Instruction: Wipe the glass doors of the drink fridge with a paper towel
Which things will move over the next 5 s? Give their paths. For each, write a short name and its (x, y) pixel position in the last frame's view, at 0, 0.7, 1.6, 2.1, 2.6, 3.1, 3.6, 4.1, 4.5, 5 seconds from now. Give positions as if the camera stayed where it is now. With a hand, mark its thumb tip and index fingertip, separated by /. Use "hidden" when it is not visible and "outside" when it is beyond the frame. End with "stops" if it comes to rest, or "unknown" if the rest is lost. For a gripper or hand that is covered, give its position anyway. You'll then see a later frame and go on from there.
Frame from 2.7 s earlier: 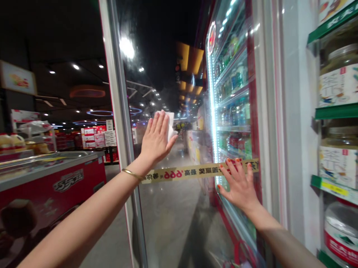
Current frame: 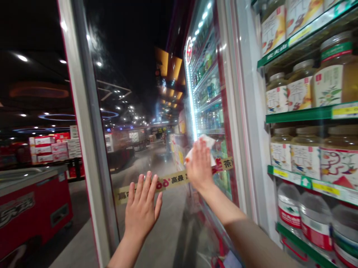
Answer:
white paper towel: (201, 150) (215, 131) (221, 188) (199, 234) (192, 242) (203, 235) (222, 224) (234, 211) (214, 164) (162, 148)
left hand: (157, 194)/(156, 178) (155, 201)/(148, 185) (155, 201)/(147, 184) (152, 201)/(147, 184) (152, 201)/(146, 185) (152, 203)/(146, 185) (153, 202)/(146, 185) (154, 203)/(148, 187) (156, 202)/(149, 185) (147, 209)/(120, 206)
right hand: (189, 162)/(197, 146) (198, 136)/(214, 122) (205, 194)/(217, 181) (186, 241)/(189, 221) (186, 248)/(193, 229) (200, 236)/(211, 223) (206, 220)/(216, 207) (216, 210)/(225, 196) (195, 176)/(206, 161) (158, 172)/(153, 153)

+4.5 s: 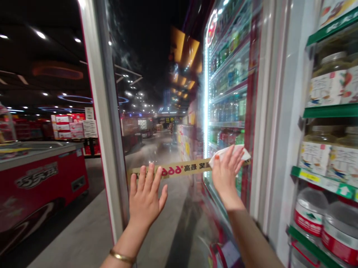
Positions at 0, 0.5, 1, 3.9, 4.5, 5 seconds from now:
white paper towel: (230, 156) (177, 134) (141, 173) hidden (192, 161) (211, 139)
left hand: (165, 186)/(160, 170) (157, 192)/(134, 185) (145, 207)/(121, 195) (161, 192)/(157, 177) (166, 194)/(159, 178) (166, 194)/(159, 178)
right hand: (207, 167)/(221, 153) (171, 158)/(167, 138) (145, 181)/(132, 165) unknown

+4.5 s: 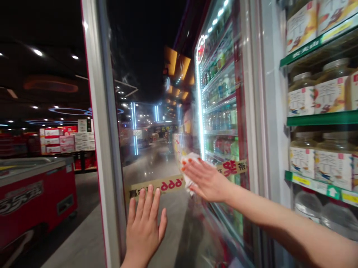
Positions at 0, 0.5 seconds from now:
white paper towel: (192, 171) (209, 148)
right hand: (193, 173)/(190, 155) (198, 157)/(200, 138)

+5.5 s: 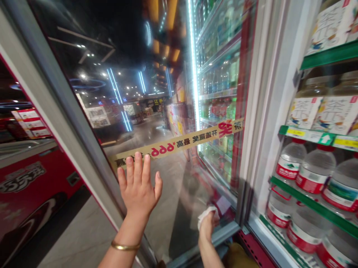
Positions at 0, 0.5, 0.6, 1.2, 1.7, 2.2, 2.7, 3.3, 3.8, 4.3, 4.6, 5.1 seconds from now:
white paper towel: (208, 217) (222, 170) (214, 153) (190, 159) (195, 134) (160, 101) (156, 123) (185, 188) (172, 183) (187, 160) (194, 149) (239, 96)
left hand: (156, 174)/(147, 159) (158, 174)/(148, 159) (158, 174)/(148, 160) (160, 175)/(148, 160) (160, 173)/(148, 159) (154, 178)/(138, 167) (155, 173)/(143, 161) (183, 199)/(175, 180) (164, 195)/(165, 192) (161, 195)/(159, 179) (159, 170)/(153, 156) (159, 168)/(153, 154)
right hand: (188, 203)/(199, 193) (208, 173)/(223, 162) (201, 162)/(215, 149) (188, 156)/(188, 138) (183, 137)/(182, 116) (152, 107)/(144, 79) (149, 130)/(134, 108) (182, 180)/(185, 166) (208, 191)/(204, 182) unknown

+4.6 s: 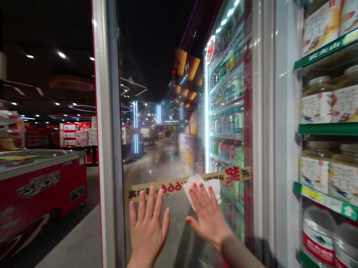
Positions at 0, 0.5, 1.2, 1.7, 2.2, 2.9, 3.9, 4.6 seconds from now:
white paper towel: (201, 191) (246, 149) (202, 156) (207, 147) (185, 116) (209, 219) (251, 250) (257, 205)
left hand: (165, 206)/(163, 190) (165, 203)/(163, 188) (165, 202)/(163, 187) (168, 200)/(163, 185) (168, 200)/(162, 184) (166, 200)/(161, 185) (164, 207)/(159, 190) unknown
right hand: (191, 203)/(197, 181) (216, 160)/(228, 143) (192, 168)/(192, 148) (188, 164)/(185, 147) (164, 143)/(158, 126) (200, 228)/(196, 216) (231, 241)/(252, 237) (238, 212)/(252, 199)

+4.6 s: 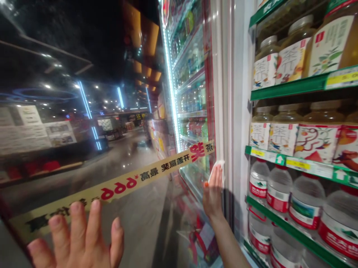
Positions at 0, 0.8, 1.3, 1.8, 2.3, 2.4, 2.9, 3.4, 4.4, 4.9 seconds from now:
white paper towel: (218, 173) (196, 178) (167, 138) (198, 113) (196, 116) (196, 116) (190, 114) (149, 97) (141, 103) (101, 176)
right hand: (203, 185)/(214, 170) (181, 191)/(182, 176) (163, 159)/(150, 144) (179, 123)/(187, 104) (177, 131)/(183, 108) (178, 132)/(183, 109) (169, 122)/(172, 98) (131, 122)/(117, 94) (113, 127)/(95, 100) (158, 171)/(145, 156)

